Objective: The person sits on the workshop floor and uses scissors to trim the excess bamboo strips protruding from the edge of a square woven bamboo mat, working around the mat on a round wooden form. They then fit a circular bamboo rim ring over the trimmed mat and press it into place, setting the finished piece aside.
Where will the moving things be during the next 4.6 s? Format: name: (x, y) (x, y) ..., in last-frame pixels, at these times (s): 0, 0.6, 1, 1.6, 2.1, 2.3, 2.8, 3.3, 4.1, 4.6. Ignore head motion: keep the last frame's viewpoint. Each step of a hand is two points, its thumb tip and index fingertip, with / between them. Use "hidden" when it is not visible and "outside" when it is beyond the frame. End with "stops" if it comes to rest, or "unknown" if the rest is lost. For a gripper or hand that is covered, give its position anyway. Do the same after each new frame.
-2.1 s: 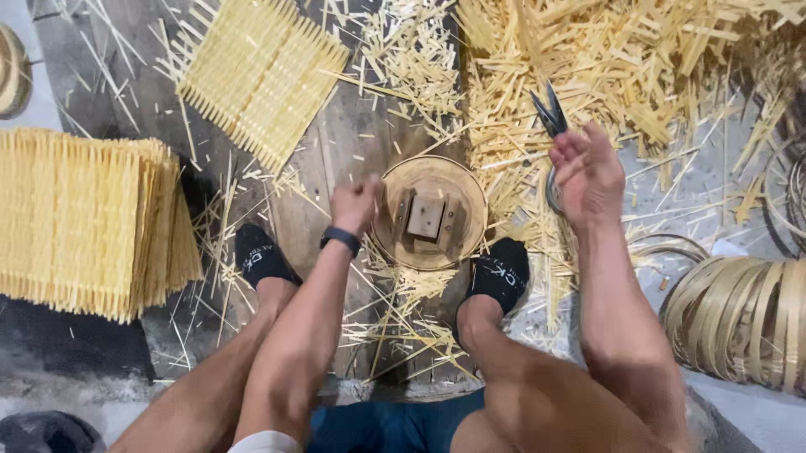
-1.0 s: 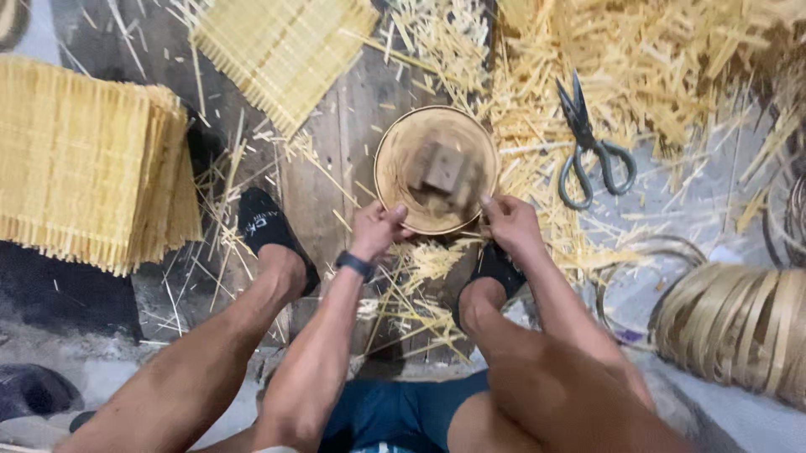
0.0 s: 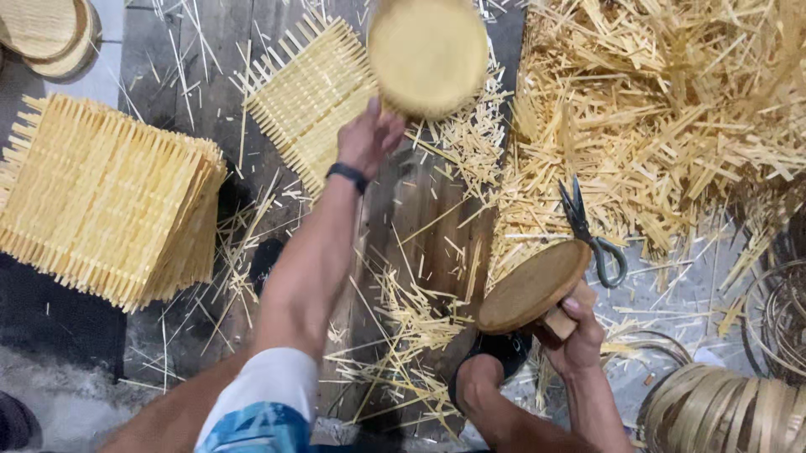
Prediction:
round wooden form with handle: (535, 289) (424, 272) (455, 287) hidden hidden hidden hidden hidden hidden hidden
woven bamboo mat: (317, 103) (303, 138) (295, 136) (410, 251) (378, 226) (390, 235) (388, 237) (414, 225) stops
bamboo rim ring: hidden hidden hidden hidden hidden hidden (676, 275) (706, 226) (394, 249) (428, 385)
bamboo rim ring: hidden hidden hidden hidden hidden hidden (664, 268) (646, 240) stops
bamboo rim ring: hidden hidden hidden hidden hidden hidden (662, 270) (646, 243) stops
left hand: (399, 131)/(396, 130) (331, 188)/(320, 172) (263, 173)/(268, 163) (361, 254)/(341, 232) (328, 229)/(314, 214) (341, 231)/(326, 214) (327, 237)/(316, 220) (342, 191)/(329, 176) (353, 199)/(380, 215) (359, 173)/(375, 258)
right hand: (566, 303)/(552, 274) (461, 285)/(447, 261) (484, 297)/(490, 286) (460, 266)/(467, 264) (492, 279)/(520, 276) (548, 365)/(585, 370) (620, 322)/(625, 315) (687, 287)/(656, 293) (408, 298)/(423, 265) (383, 268)/(374, 255)

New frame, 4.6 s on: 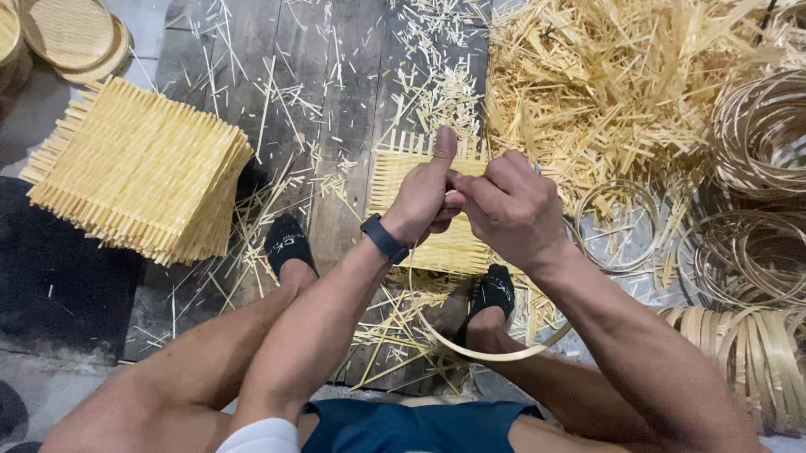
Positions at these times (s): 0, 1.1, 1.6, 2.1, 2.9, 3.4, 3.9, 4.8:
bamboo rim ring: (491, 277) (441, 143) (453, 209) (444, 199) (427, 227) (425, 225) (430, 217) (431, 199)
left hand: (441, 130)/(442, 197) (357, 135)/(362, 156) (388, 150)/(389, 169) (380, 176)/(384, 176) (379, 221)/(372, 217) (375, 220)/(371, 214) (404, 186)/(396, 178) (431, 150)/(429, 155)
right hand: (459, 193)/(457, 178) (533, 180)/(507, 217) (533, 162)/(517, 193) (510, 190)/(502, 187) (477, 218)/(481, 215) (474, 217)/(479, 215) (426, 244)/(439, 203) (446, 151)/(440, 150)

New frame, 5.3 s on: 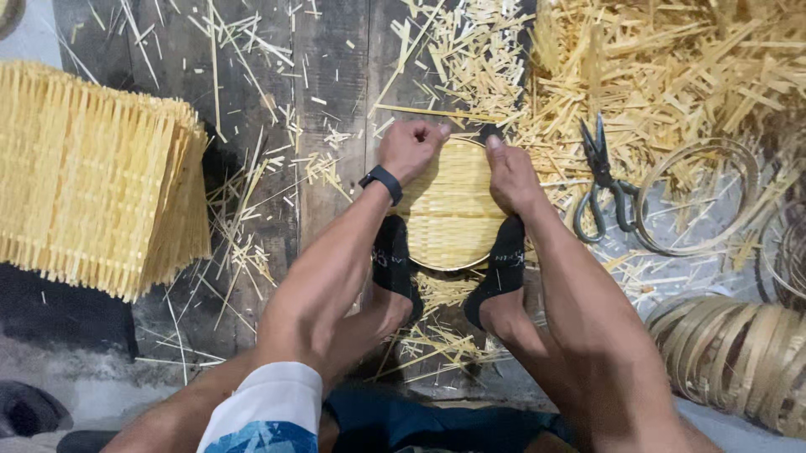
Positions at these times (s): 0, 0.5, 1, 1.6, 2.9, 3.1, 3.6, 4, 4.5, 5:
metal scissors: (602, 180) (602, 180) (604, 176) (608, 219) (547, 200) (536, 190) (551, 193) (537, 183) (528, 185) (520, 188)
round wooden form with handle: hidden hidden (446, 218) (466, 213) (475, 215) (479, 216) (477, 212) (479, 216) (471, 215) (468, 219)
woven bamboo mat: (453, 204) (445, 238) (450, 218) (466, 214) (474, 218) (478, 220) (476, 211) (478, 215) (471, 214) (468, 217)
bamboo rim ring: (453, 203) (445, 233) (446, 218) (465, 213) (473, 215) (476, 216) (476, 212) (476, 215) (470, 215) (467, 219)
left hand: (447, 128)/(434, 143) (462, 190)/(432, 173) (425, 280)/(413, 234) (471, 250)/(484, 214) (488, 244)/(484, 176) (487, 248)/(490, 177) (482, 251)/(493, 184) (461, 260)/(503, 201) (503, 238)/(490, 191) (479, 258)/(497, 221)
right hand: (491, 138)/(492, 166) (652, 212)/(667, 214) (601, 228)/(634, 211) (589, 253)/(595, 259) (554, 223)/(586, 212) (557, 222)/(585, 205) (566, 210)/(589, 196) (566, 208)/(584, 188) (546, 213)/(580, 187) (549, 210)/(567, 187)

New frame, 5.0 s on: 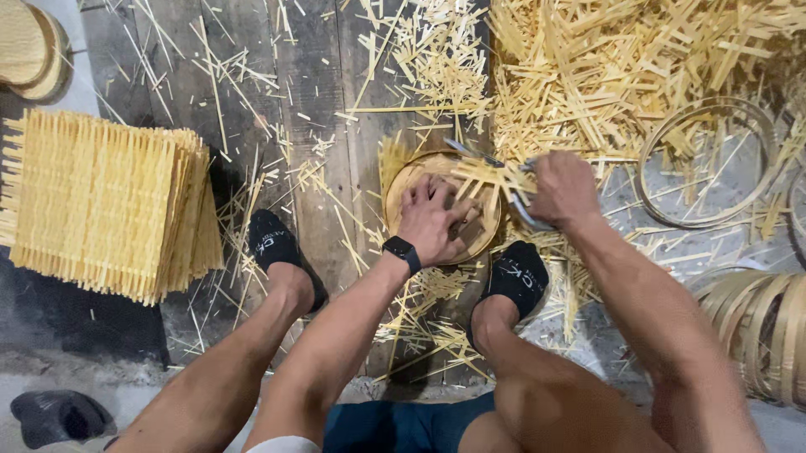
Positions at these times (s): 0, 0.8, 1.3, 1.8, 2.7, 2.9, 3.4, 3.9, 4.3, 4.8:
metal scissors: (509, 177) (509, 172) (506, 165) (569, 140) (576, 158) stops
round wooden form with handle: (443, 208) (432, 196) (425, 197) (425, 187) (454, 218) (454, 229) (450, 224) (440, 216) (449, 211) (484, 222)
woven bamboo mat: (442, 205) (436, 198) (434, 202) (432, 200) (439, 220) (440, 225) (438, 217) (432, 208) (434, 191) (456, 184)
bamboo rim ring: (442, 208) (436, 200) (434, 202) (432, 200) (439, 220) (440, 225) (438, 217) (432, 208) (434, 191) (456, 187)
left hand: (459, 245)/(473, 207) (457, 233)/(437, 167) (436, 238)/(460, 182) (439, 196)/(440, 155) (406, 179)/(398, 179) (402, 201)/(394, 198) (400, 238)/(405, 237) (417, 252)/(415, 248) (400, 237)/(390, 220) (422, 184)/(425, 168)
right hand: (534, 193)/(550, 169) (536, 184)/(548, 163) (530, 180)/(552, 162) (557, 180)/(596, 168) (491, 219)/(493, 222) (490, 219)/(493, 223) (489, 229)/(487, 233) (478, 234)/(475, 235) (479, 219)/(485, 208) (458, 221)/(494, 199)

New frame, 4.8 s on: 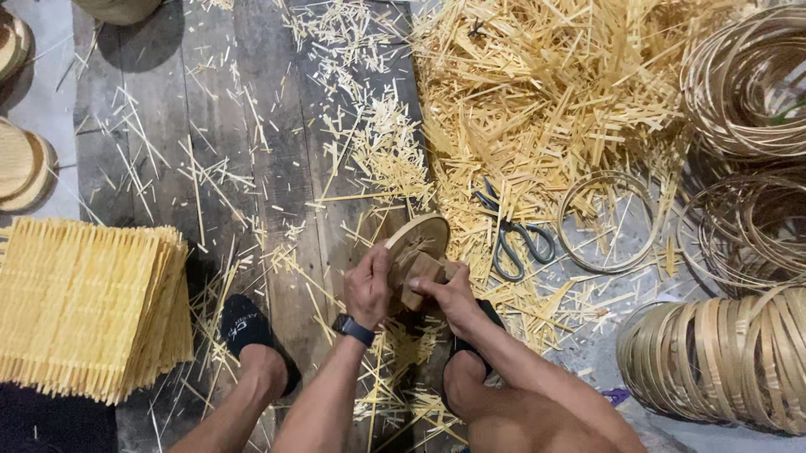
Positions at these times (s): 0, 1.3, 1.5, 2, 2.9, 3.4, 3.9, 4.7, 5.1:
round wooden form with handle: (418, 262) (349, 271) (342, 273) (341, 282) (341, 282) hidden hidden hidden hidden
bamboo rim ring: (608, 223) (608, 223) (608, 223) (608, 223) (608, 223) (608, 223) (611, 221) (464, 328) (457, 397)
woven bamboo mat: (78, 308) (78, 308) (57, 296) (131, 250) (283, 186) (386, 254) (372, 261) (382, 256) (382, 256)
woven bamboo mat: hidden hidden hidden (99, 289) (132, 264) stops
left hand: (379, 251)/(381, 239) (244, 259)/(210, 243) (158, 285)/(110, 287) (190, 289)/(175, 274) (289, 287)/(295, 265) (332, 269)/(325, 263) (326, 278)/(310, 267) (399, 269)/(420, 261) (366, 276)/(384, 348)
right hand: (414, 281)/(444, 262) (435, 272)/(428, 278) (431, 279)/(425, 288) (431, 288)/(426, 300) (459, 254)/(437, 259) (429, 261)/(438, 256) (562, 247)/(578, 239) (474, 366)/(472, 318) (382, 378)/(381, 366)

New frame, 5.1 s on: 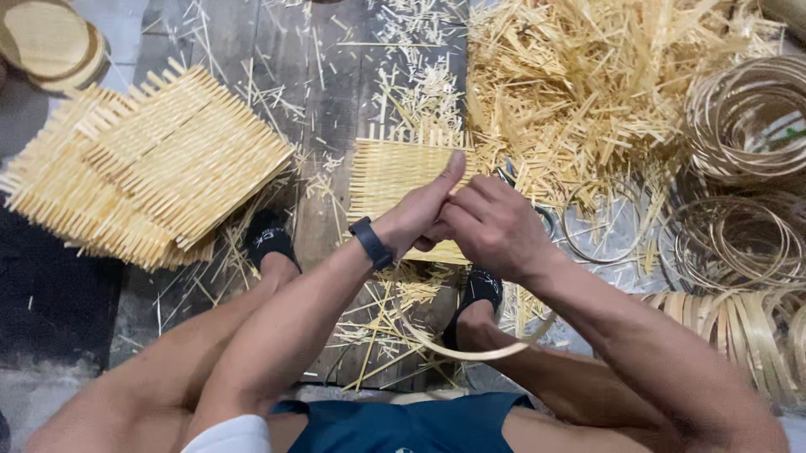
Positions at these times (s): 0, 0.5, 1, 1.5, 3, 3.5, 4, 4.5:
bamboo rim ring: (479, 283) (449, 215) (433, 222) (418, 173) (411, 195) (415, 181) (416, 182) (414, 173)
woven bamboo mat: (405, 195) (405, 195) (405, 195) (405, 195) (405, 195) (419, 189) (422, 188) (418, 182)
left hand: (446, 151)/(442, 217) (392, 149)/(410, 173) (386, 147)/(372, 169) (347, 155)/(355, 169) (362, 201)/(355, 196) (415, 154)/(413, 150) (415, 153)/(415, 149) (413, 139)/(411, 143)
right hand: (447, 223)/(449, 213) (492, 158)/(488, 155) (503, 166)/(497, 198) (487, 181)/(484, 180) (456, 202)/(464, 197) (385, 251)/(390, 206) (388, 252)/(392, 210) (403, 208)/(399, 187)

